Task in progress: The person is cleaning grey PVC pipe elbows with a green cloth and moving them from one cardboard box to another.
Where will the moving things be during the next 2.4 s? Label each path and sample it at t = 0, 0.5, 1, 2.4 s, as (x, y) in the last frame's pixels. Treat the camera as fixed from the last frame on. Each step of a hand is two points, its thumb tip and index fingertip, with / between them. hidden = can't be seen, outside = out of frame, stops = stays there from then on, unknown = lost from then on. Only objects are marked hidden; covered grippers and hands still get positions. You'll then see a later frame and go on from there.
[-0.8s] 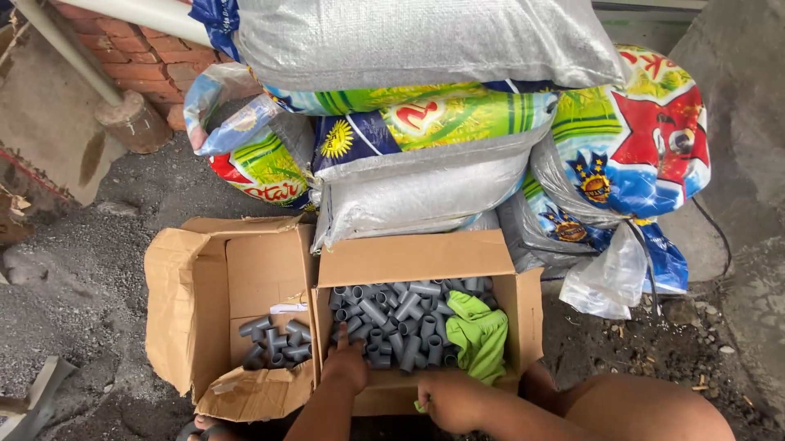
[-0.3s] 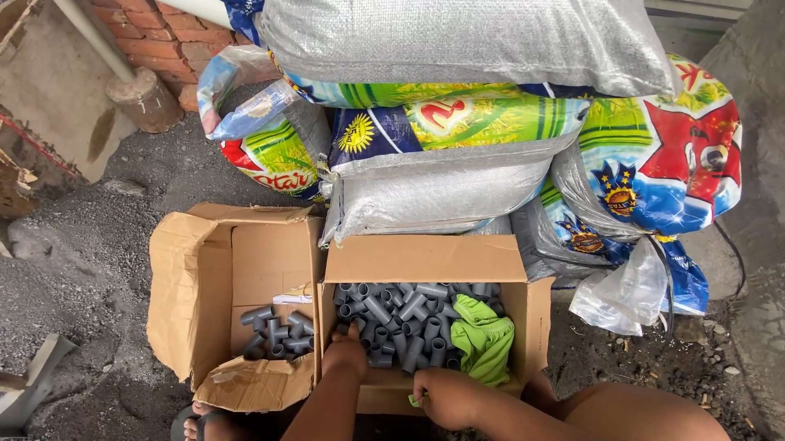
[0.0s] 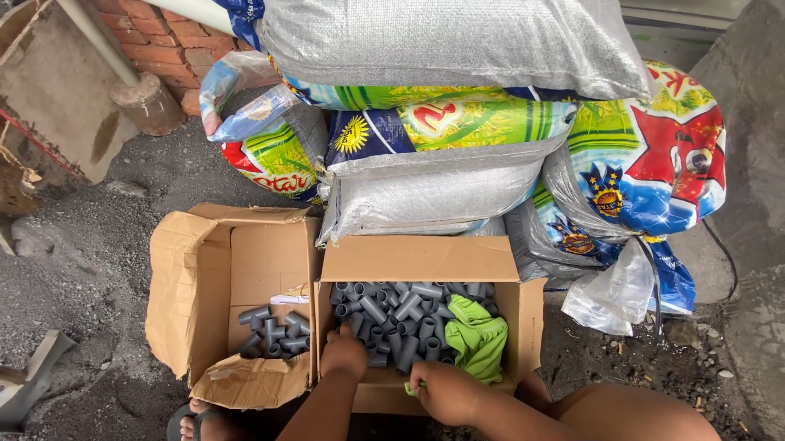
grey PVC pipe fitting: (342, 330) (397, 358) (421, 399) (395, 420)
small green cloth: (412, 387) (411, 348) (439, 376) (407, 409)
left hand: (350, 351)/(342, 324) (402, 365)/(391, 342) (437, 405)/(428, 383) (404, 426)/(396, 409)
right hand: (419, 388)/(413, 390) (421, 359)/(414, 357) (448, 394)/(434, 377) (415, 418)/(406, 406)

